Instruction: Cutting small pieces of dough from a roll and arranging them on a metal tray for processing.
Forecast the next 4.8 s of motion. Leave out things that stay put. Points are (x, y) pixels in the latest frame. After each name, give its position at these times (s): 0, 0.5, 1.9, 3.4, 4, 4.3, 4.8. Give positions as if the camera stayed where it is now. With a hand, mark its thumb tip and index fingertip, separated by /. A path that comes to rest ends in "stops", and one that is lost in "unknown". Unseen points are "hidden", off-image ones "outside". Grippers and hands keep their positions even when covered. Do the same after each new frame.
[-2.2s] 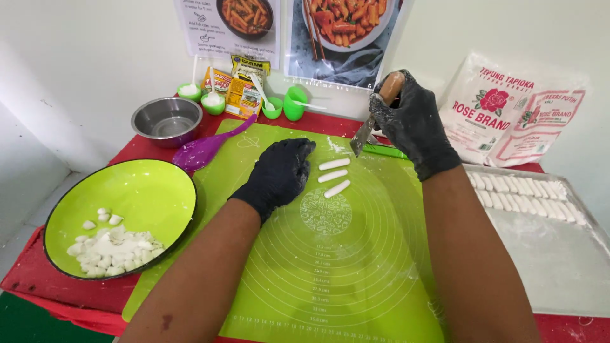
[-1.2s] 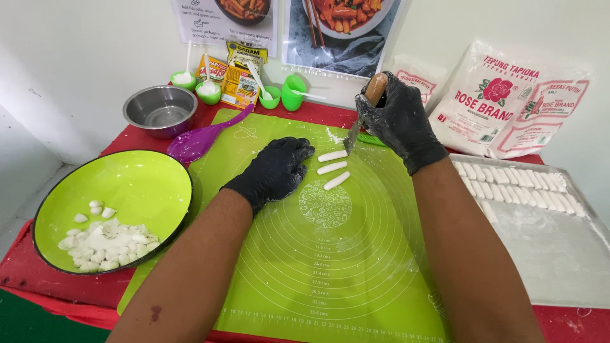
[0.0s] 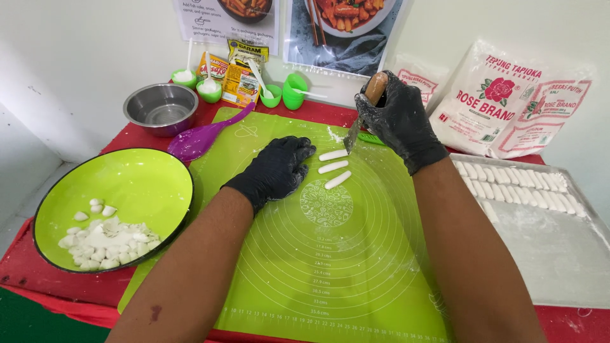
metal scraper with wooden handle: (363, 111) (362, 113) (377, 104) (381, 72) (339, 110) stops
small white dough offcut: hidden hidden hidden (83, 190) (98, 190) stops
left hand: (306, 168)/(311, 153) (306, 168)/(311, 153) (309, 165)/(311, 144) (84, 187)/(78, 169) (315, 109)/(311, 114) (304, 157)/(307, 139) (304, 164)/(308, 148)
right hand: (358, 98)/(371, 99) (359, 100)/(372, 98) (372, 84)/(377, 85) (388, 49)/(388, 55) (331, 95)/(345, 101) (326, 97)/(338, 88) (325, 101)/(339, 99)

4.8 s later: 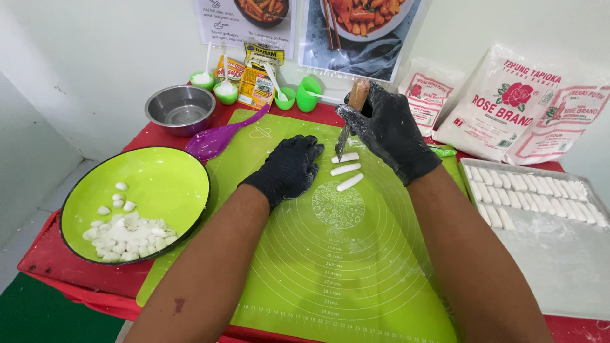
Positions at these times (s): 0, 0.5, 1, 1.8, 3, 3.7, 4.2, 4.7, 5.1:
metal scraper with wooden handle: (351, 117) (350, 117) (346, 122) (368, 99) (406, 93) (406, 127) (403, 142) (393, 142) (392, 145)
small white dough offcut: (335, 160) (335, 160) (335, 160) (324, 160) hidden (118, 197) stops
left hand: (317, 166)/(321, 150) (317, 167)/(321, 151) (317, 167)/(320, 151) (326, 164)/(325, 155) (117, 189)/(128, 159) (323, 161)/(323, 155) (324, 169)/(328, 148) stops
right hand: (339, 104)/(353, 102) (337, 106)/(355, 104) (339, 117)/(351, 113) (366, 83)/(375, 84) (409, 70)/(414, 72) (410, 110)/(420, 105) (415, 144)/(411, 137) (403, 138)/(401, 135) (403, 142)/(400, 137)

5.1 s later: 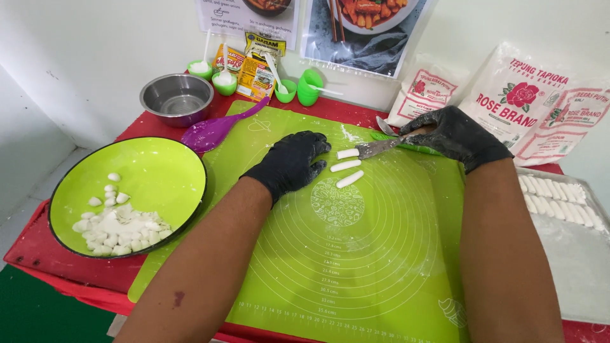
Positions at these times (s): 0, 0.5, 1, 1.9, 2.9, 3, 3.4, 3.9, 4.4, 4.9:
metal scraper with wooden handle: (395, 142) (394, 140) (393, 142) (392, 145) (371, 142) (374, 137) (405, 119) (564, 226) (558, 254) (551, 247)
white dough stick: (348, 153) (348, 153) (348, 153) (348, 153) (338, 146) (340, 137) (374, 97) (543, 191) (542, 227) (537, 222)
left hand: (323, 165)/(328, 147) (322, 163)/(330, 155) (331, 157)/(325, 143) (320, 163)/(326, 158) (313, 144)/(322, 136) (313, 133)/(322, 121) (312, 145)/(316, 135) (315, 152)/(323, 137) stops
right hand: (406, 139)/(402, 134) (407, 137)/(404, 132) (405, 139)/(401, 133) (398, 144)/(397, 137) (378, 143)/(377, 135) (378, 137)/(376, 128) (417, 135)/(413, 120) (571, 242)/(566, 212) (561, 277)/(553, 241) (554, 268)/(541, 226)

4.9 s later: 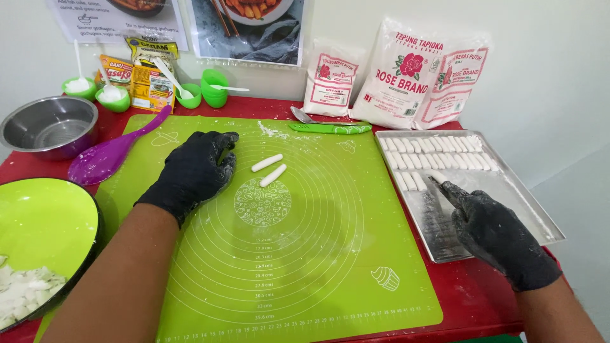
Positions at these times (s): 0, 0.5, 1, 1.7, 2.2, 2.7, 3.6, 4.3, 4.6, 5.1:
metal scraper with wooden handle: (452, 196) (450, 195) (447, 201) (461, 218) (465, 185) (453, 181) (445, 180) (446, 178) (467, 167) (363, 157)
white dough stick: (437, 177) (435, 175) (431, 179) (432, 189) (432, 189) (433, 189) (431, 185) (431, 182) (424, 181) (424, 181)
right hand: (457, 214)/(442, 180) (455, 217)/(438, 178) (451, 224)/(445, 190) (465, 232)/(438, 207) (451, 209)/(462, 180) (443, 206)/(442, 186) (449, 195)/(443, 186) (442, 190)/(450, 191) (458, 181)/(467, 180) (374, 166)/(360, 147)

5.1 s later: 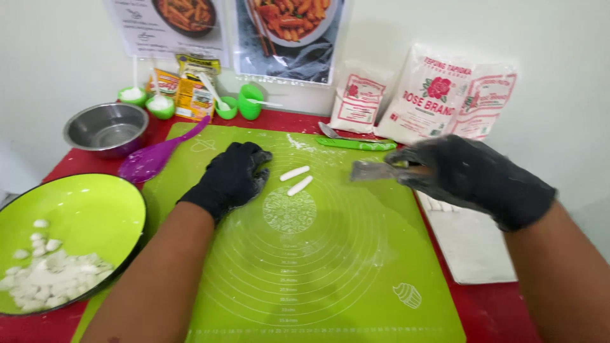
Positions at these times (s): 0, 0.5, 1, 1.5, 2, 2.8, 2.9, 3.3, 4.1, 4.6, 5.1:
metal scraper with wooden handle: (393, 172) (337, 107) (271, 127) (321, 119) (312, 128) (311, 129) (310, 129) (310, 129) (318, 127) (318, 120) (286, 135)
right hand: (403, 182)/(390, 163) (328, 106)/(333, 72) (264, 129)/(261, 121) (318, 111)/(325, 106) (306, 119)/(312, 113) (304, 123)/(310, 114) (303, 124)/(310, 117) (305, 121)/(310, 119) (310, 114)/(316, 113) (310, 110)/(313, 110) (281, 130)/(286, 122)

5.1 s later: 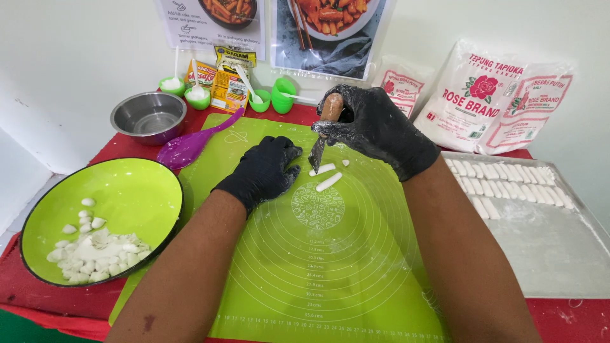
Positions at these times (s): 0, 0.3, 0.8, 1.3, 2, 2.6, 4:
metal scraper with wooden handle: (324, 131) (324, 132) (323, 132) (317, 135) (320, 123) (368, 93) (327, 119)
small white dough offcut: (345, 163) (345, 163) (345, 163) (345, 163) (345, 163) (345, 163) (308, 133)
small white dough offcut: (312, 172) (312, 172) (312, 172) (312, 172) (303, 158) hidden hidden
left hand: (301, 169)/(299, 153) (301, 168)/(298, 152) (299, 169)/(297, 153) (298, 168)/(298, 154) (300, 167)/(298, 147) (297, 148)/(298, 131) (309, 138)/(307, 116)
right hand: (320, 126)/(326, 118) (318, 127)/(324, 120) (320, 127)/(325, 119) (309, 121)/(314, 127) (318, 117)/(324, 110) (362, 67)/(361, 71) (313, 134)/(318, 129)

